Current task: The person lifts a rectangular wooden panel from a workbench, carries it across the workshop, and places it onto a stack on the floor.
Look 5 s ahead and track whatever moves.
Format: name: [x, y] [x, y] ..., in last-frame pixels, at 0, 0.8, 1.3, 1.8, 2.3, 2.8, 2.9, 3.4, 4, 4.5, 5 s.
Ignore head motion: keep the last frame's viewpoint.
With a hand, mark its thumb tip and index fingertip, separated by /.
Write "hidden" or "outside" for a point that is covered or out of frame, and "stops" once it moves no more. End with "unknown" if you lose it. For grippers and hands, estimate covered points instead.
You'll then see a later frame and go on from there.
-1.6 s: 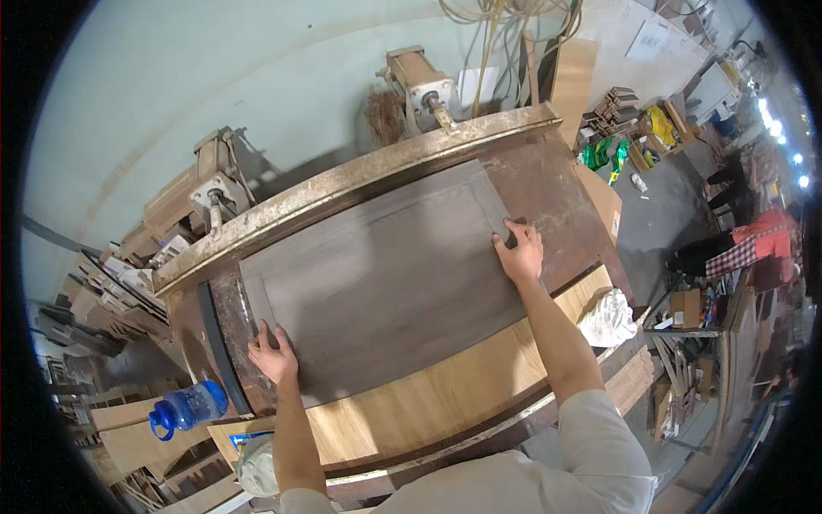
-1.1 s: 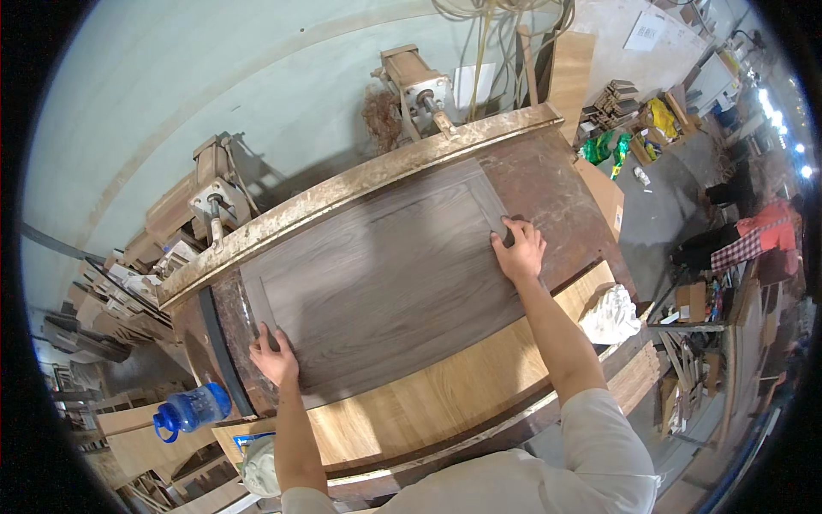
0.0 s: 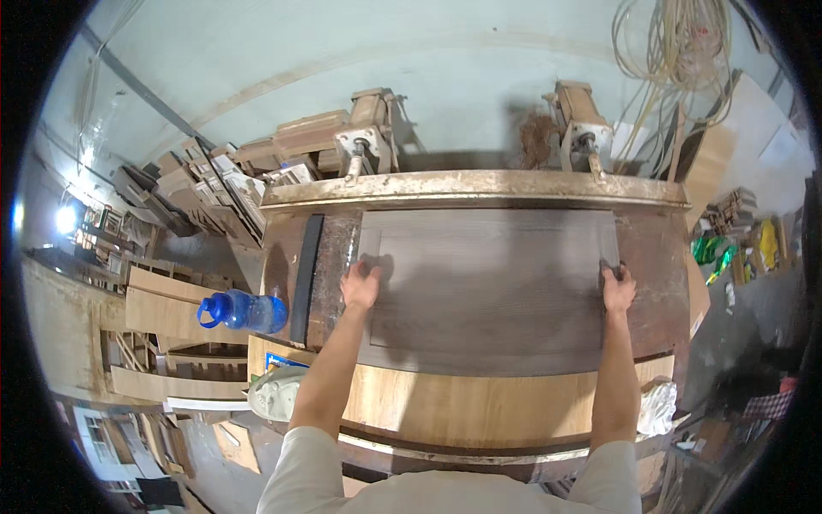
gray wood-grain door panel: [491, 290] [469, 439] [483, 435] [495, 445] outside outside outside outside outside outside hidden
gray wood-grain door panel: hidden hidden hidden hidden hidden [587, 470] [587, 470] [587, 470] [587, 470] [587, 470] [590, 493]
left hand: [375, 268]/[358, 259] [293, 421]/[317, 411] [348, 466]/[344, 443] [400, 370]/[385, 353] [554, 479]/[546, 464] outside outside outside [489, 470]/[490, 453] [446, 456]/[436, 451] [485, 508]/[479, 497]
right hand: [605, 269]/[623, 264] [681, 464]/[674, 428] [597, 485]/[595, 473] [500, 481]/[497, 472] outside outside outside outside outside [594, 502]/[593, 497] [589, 503]/[583, 508]

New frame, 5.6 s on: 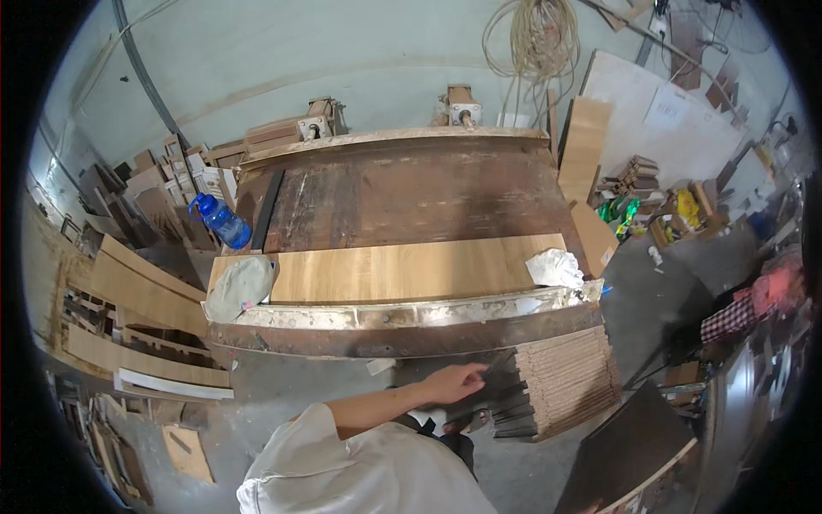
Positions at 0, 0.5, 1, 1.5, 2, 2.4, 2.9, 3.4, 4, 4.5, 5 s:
gray wood-grain door panel: [629, 452] [617, 289] [406, 247] [398, 215] [399, 226] [397, 224] [397, 224] [397, 225] [397, 225] [397, 227] [406, 232]
left hand: [482, 385]/[484, 371] [425, 224]/[461, 239] [259, 227]/[268, 234] [299, 235]/[294, 239] [308, 231]/[295, 219] [314, 212]/[303, 203] [313, 210]/[304, 202] [314, 210]/[304, 202] [314, 210]/[304, 203] [313, 211]/[303, 202] [319, 200]/[304, 194]
right hand: [601, 497]/[606, 499] [633, 481]/[650, 476] [511, 255]/[517, 247] [482, 201]/[493, 191] [486, 209]/[497, 198] [481, 199]/[491, 192] [480, 200]/[490, 192] [481, 200]/[491, 191] [481, 201]/[491, 191] [481, 201]/[492, 191] [484, 189]/[501, 191]

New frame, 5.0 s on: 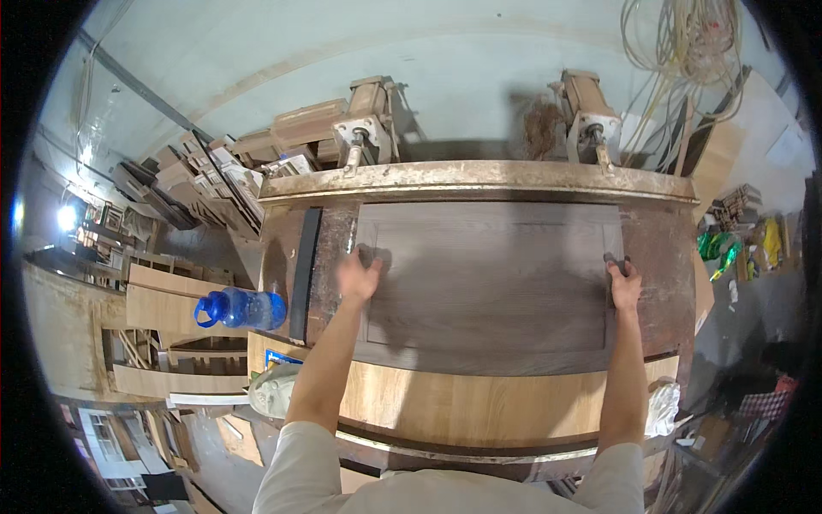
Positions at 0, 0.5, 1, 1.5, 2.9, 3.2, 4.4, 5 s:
gray wood-grain door panel: [495, 288] [472, 308] [466, 443] [487, 445] outside outside outside outside
left hand: [376, 259]/[354, 243] [288, 306]/[308, 297] [328, 438]/[342, 429] [340, 451]/[336, 445] outside outside [537, 491]/[546, 484] [545, 413]/[544, 389]
right hand: [611, 265]/[627, 261] [680, 314]/[675, 300] [636, 497]/[630, 472] [568, 486]/[564, 479] outside outside outside [594, 488]/[597, 487]

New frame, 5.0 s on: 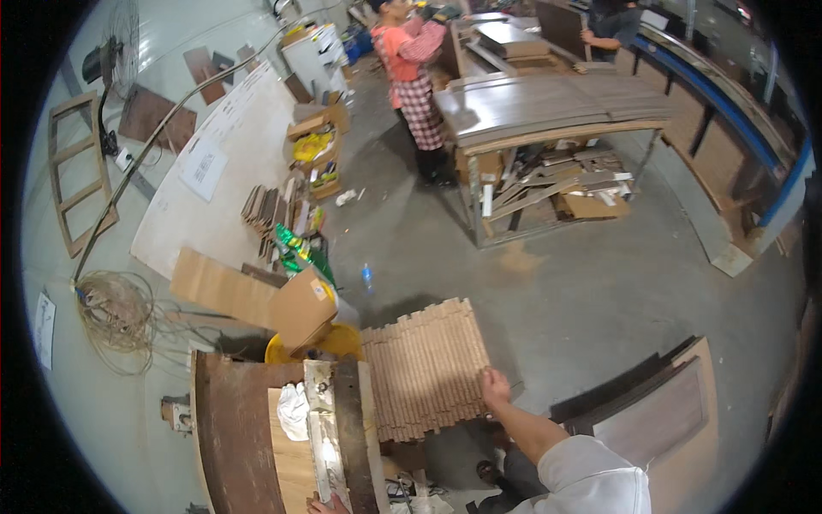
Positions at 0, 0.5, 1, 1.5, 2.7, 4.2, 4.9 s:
gray wood-grain door panel: [488, 353] [510, 346] [540, 335] [551, 254] [280, 495] [289, 502] [287, 502]
left hand: [336, 491]/[315, 492] [338, 500]/[316, 502] [346, 493]/[319, 492] [348, 497]/[343, 479] outside outside outside
right hand: [482, 375]/[489, 364] [519, 368]/[526, 360] [566, 362]/[573, 360] [658, 477]/[671, 445] [257, 433]/[253, 424] [249, 442]/[243, 430] [248, 444]/[241, 432]

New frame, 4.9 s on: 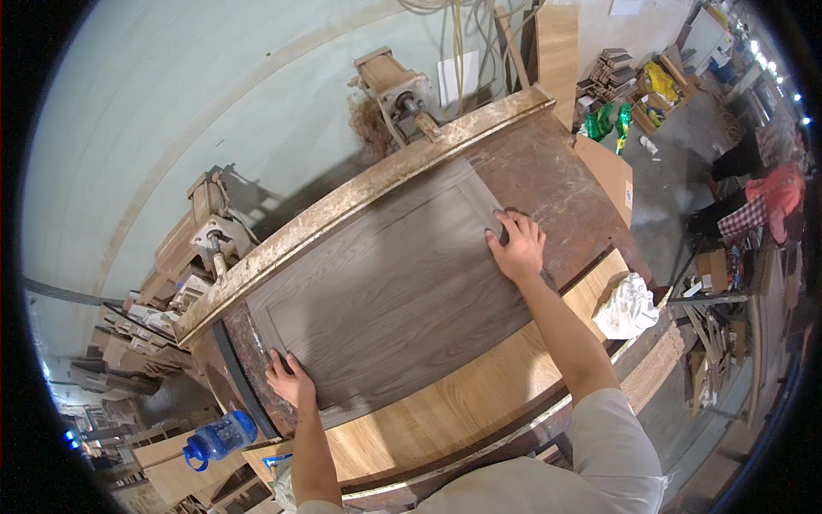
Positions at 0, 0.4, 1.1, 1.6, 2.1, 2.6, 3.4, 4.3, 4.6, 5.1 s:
gray wood-grain door panel: [388, 296] [387, 296] [395, 297] [385, 292] [475, 425] [480, 414] [592, 454] outside stops
left hand: [289, 357]/[272, 352] [291, 357]/[273, 352] [293, 355]/[275, 350] [251, 371]/[257, 363] [327, 481]/[334, 467] [359, 483]/[351, 481] [544, 442]/[516, 448] [552, 492]/[537, 484] [547, 489]/[533, 480] [535, 481]/[521, 474]
right hand: [492, 236]/[501, 215] [494, 235]/[503, 214] [496, 233]/[505, 210] [526, 206]/[533, 186] [687, 387]/[662, 355] [606, 424]/[595, 413] [600, 501]/[597, 491] unknown

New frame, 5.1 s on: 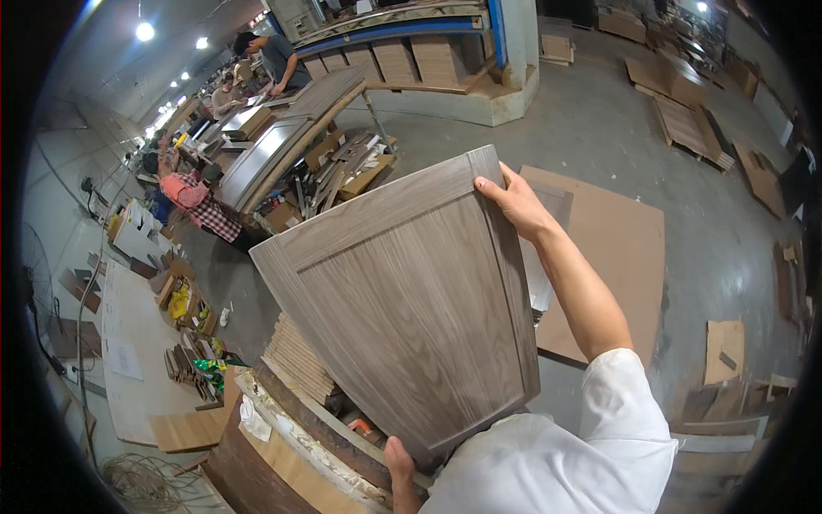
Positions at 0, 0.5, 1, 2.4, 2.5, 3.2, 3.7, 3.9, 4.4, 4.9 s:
gray wood-grain door panel: [414, 308] [408, 315] [399, 314] [488, 317] [498, 307] [527, 235] [513, 231] stops
left hand: [391, 436]/[402, 441] [399, 446]/[407, 449] [398, 447]/[405, 451] [415, 354]/[421, 363] [425, 337]/[431, 348] [475, 234]/[471, 245] [485, 321]/[484, 334] [476, 354]/[473, 366] [345, 445]/[320, 452] [358, 480]/[338, 492]
right hand: [477, 173]/[473, 168] [472, 153]/[481, 153] [451, 156]/[464, 173] [552, 334]/[551, 339] [561, 325]/[557, 331] [564, 258]/[565, 269] [549, 330]/[550, 340] [538, 309]/[533, 316] [455, 302]/[462, 307] [353, 306]/[359, 302]

